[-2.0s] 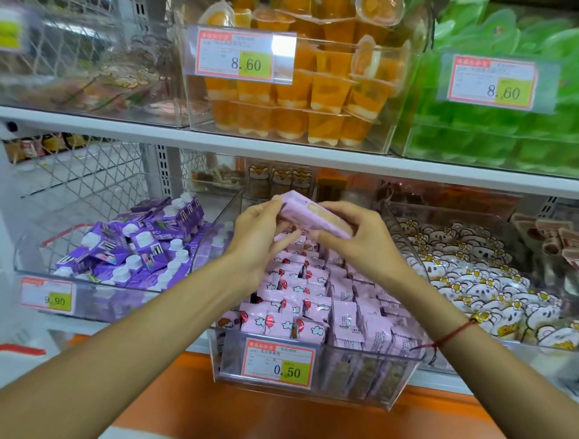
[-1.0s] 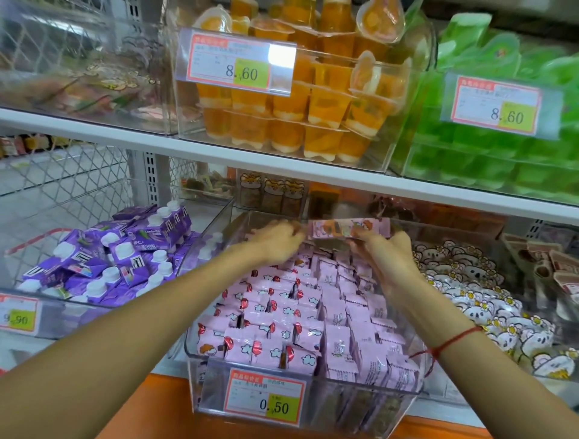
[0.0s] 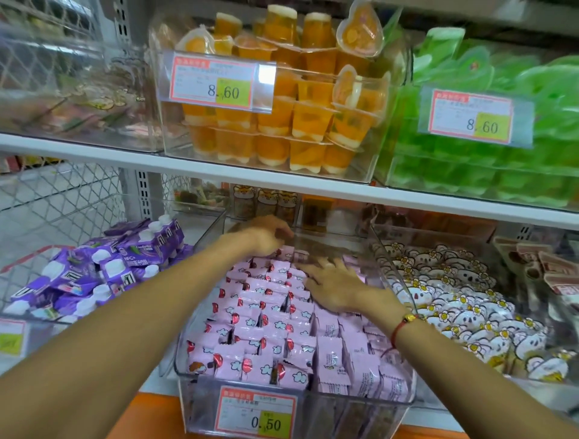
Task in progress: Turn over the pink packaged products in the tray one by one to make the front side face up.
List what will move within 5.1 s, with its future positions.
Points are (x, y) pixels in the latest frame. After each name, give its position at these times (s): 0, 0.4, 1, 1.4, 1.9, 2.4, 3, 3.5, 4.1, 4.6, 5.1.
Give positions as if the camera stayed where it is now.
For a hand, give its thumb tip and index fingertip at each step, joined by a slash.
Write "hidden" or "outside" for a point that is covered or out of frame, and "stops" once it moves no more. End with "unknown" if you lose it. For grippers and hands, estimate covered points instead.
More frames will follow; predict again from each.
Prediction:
pink snack packet: hidden hidden hidden (299, 245) (293, 230) (315, 234) (336, 225) (291, 256) hidden hidden hidden
pink snack packet: (329, 405) (329, 405) (329, 405) (329, 405) (329, 405) (329, 405) (329, 405) (329, 405) (329, 405) (326, 403) (357, 315)
left hand: (282, 240)/(295, 236) (295, 248)/(299, 245) (301, 257)/(302, 252) (302, 228)/(300, 226) (258, 222)/(273, 230) (300, 231)/(304, 240) (299, 257)/(311, 252) (273, 243)/(292, 234) (290, 302)/(294, 286) (297, 359)/(312, 348) (312, 363)/(346, 313)
right hand: (303, 274)/(295, 259) (305, 275)/(298, 258) (305, 273)/(297, 258) (302, 276)/(297, 260) (303, 250)/(306, 213) (324, 220)/(315, 228) (337, 220)/(346, 217) (295, 252)/(287, 249) (321, 351)/(312, 328) (328, 358)/(329, 354) (389, 297)/(363, 300)

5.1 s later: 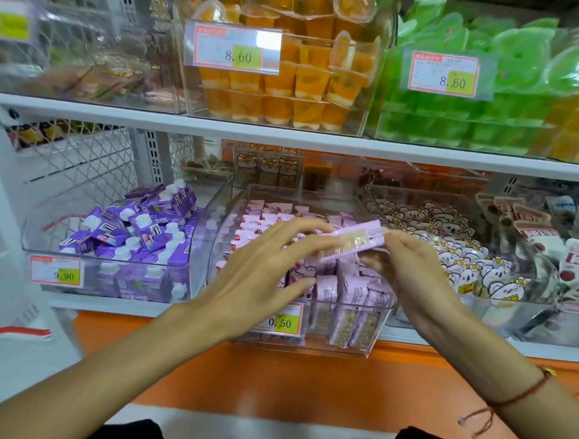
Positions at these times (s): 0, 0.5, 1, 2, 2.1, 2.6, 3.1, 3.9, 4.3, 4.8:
pink snack packet: (348, 241) (331, 244) (361, 238) (323, 320) (322, 312) stops
pink snack packet: hidden hidden hidden hidden (326, 262) (320, 271) (328, 242) (328, 239) (373, 222) (333, 270)
left hand: (314, 276)/(339, 234) (308, 221)/(315, 237) (329, 286)/(327, 278) (314, 287)/(325, 280) (316, 289)/(331, 277) (317, 286)/(326, 287) (312, 281)/(331, 231) (320, 219)/(318, 218) (337, 282)/(326, 262) (335, 295)/(325, 284)
right hand: (375, 232)/(355, 236) (344, 228)/(346, 197) (370, 230)/(384, 203) (326, 294)/(319, 295) (333, 276)/(327, 279) (317, 261)/(322, 268) (361, 222)/(353, 226) (320, 253)/(323, 224) (373, 215)/(402, 183) (326, 265)/(327, 247)

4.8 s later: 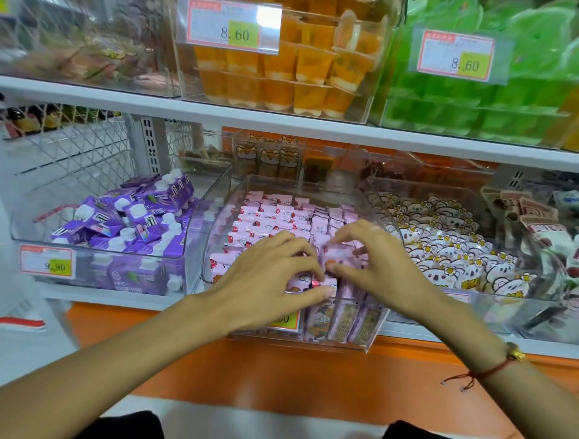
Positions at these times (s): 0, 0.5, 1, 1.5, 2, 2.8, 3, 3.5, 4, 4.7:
pink snack packet: hidden (325, 250) (325, 249) (353, 201) (324, 213) (362, 192) (356, 187) (321, 231) (325, 259) hidden
left hand: (335, 290)/(325, 279) (321, 277)/(327, 260) (322, 273)/(328, 261) (301, 234)/(308, 209) (297, 206)/(309, 213) (321, 229)/(324, 226) (331, 255)/(327, 252) (325, 264)/(335, 257) (316, 253)/(326, 246) (312, 255)/(321, 247)
right hand: (326, 259)/(328, 241) (334, 237)/(328, 228) (318, 252)/(325, 237) (382, 183)/(387, 174) (363, 193)/(354, 192) (359, 201)/(379, 185) (349, 200)/(359, 187) (318, 242)/(320, 212) (329, 235)/(323, 233) (317, 240)/(323, 242)

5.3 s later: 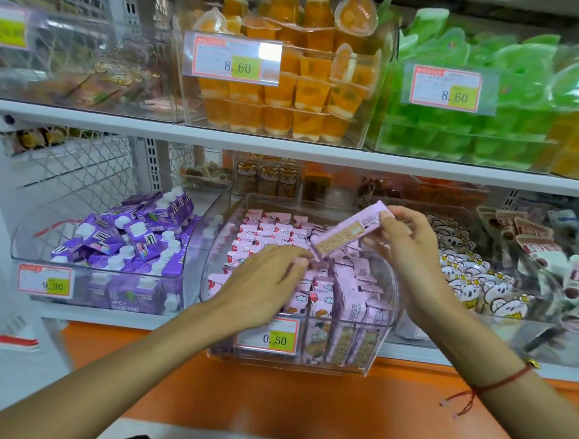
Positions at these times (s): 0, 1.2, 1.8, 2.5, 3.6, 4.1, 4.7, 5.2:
pink snack packet: (350, 230) (341, 221) (319, 254) hidden hidden hidden hidden hidden
pink snack packet: hidden hidden hidden (320, 256) (316, 224) (329, 227) (342, 219) (321, 231)
left hand: (306, 256)/(317, 253) (310, 231)/(315, 221) (308, 264)/(315, 260) (310, 274)/(315, 258) (309, 227)/(309, 215) (287, 202)/(302, 207) (305, 252)/(316, 256) (303, 255)/(321, 254)
right hand: (384, 211)/(381, 208) (337, 234)/(343, 209) (315, 258)/(311, 245) (312, 256)/(316, 253) (362, 210)/(357, 204) (328, 226)/(329, 219) (342, 214)/(355, 200) (317, 236)/(322, 217)

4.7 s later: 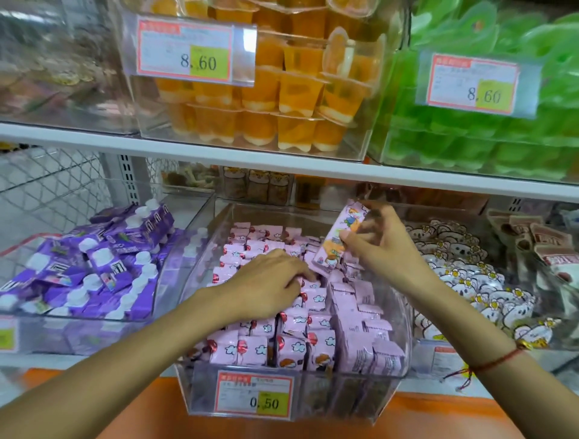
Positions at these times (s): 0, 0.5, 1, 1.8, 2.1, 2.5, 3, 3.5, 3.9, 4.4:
pink snack packet: (339, 237) (315, 252) (310, 278) hidden hidden hidden hidden hidden hidden hidden
pink snack packet: hidden hidden (311, 262) (320, 247) (331, 229) (312, 236) (342, 232) (359, 231) (335, 240) (308, 275)
left hand: (298, 276)/(311, 278) (296, 281)/(317, 279) (299, 280)/(309, 268) (300, 281)/(309, 262) (300, 235)/(298, 218) (299, 229)/(302, 243) (288, 218)/(305, 237) (304, 255)/(303, 258) (301, 274)/(311, 273) (297, 272)/(306, 263)
right hand: (339, 231)/(354, 213) (311, 257)/(316, 235) (331, 270)/(306, 265) (316, 238)/(325, 229) (354, 210)/(351, 210) (323, 243)/(333, 196) (327, 240)/(336, 234) (354, 228)/(380, 222) (337, 232)/(356, 221) (326, 270)/(302, 268)

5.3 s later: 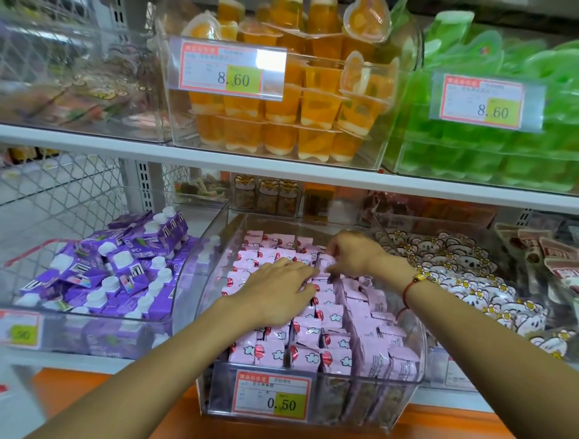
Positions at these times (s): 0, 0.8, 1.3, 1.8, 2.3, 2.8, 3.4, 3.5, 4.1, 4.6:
pink snack packet: (326, 264) (339, 238) (325, 241) (357, 241) (329, 249) hidden hidden hidden hidden hidden
pink snack packet: hidden hidden hidden hidden hidden hidden (330, 243) (339, 236) (340, 240) (333, 238)
left hand: (312, 280)/(320, 264) (337, 249)/(339, 238) (291, 206)/(321, 252) (315, 270)/(317, 270) (313, 270)/(324, 262) (312, 271)/(318, 266) (312, 271)/(321, 260) (313, 271)/(323, 258) (329, 244)/(333, 242) (301, 209)/(323, 250)
right hand: (322, 266)/(330, 253) (363, 220)/(358, 223) (328, 256)/(325, 230) (360, 237)/(384, 220) (325, 259)/(328, 232) (337, 249)/(324, 241) (344, 229)/(343, 237) (359, 218)/(356, 227) (377, 227)/(374, 225) (335, 251)/(339, 241)

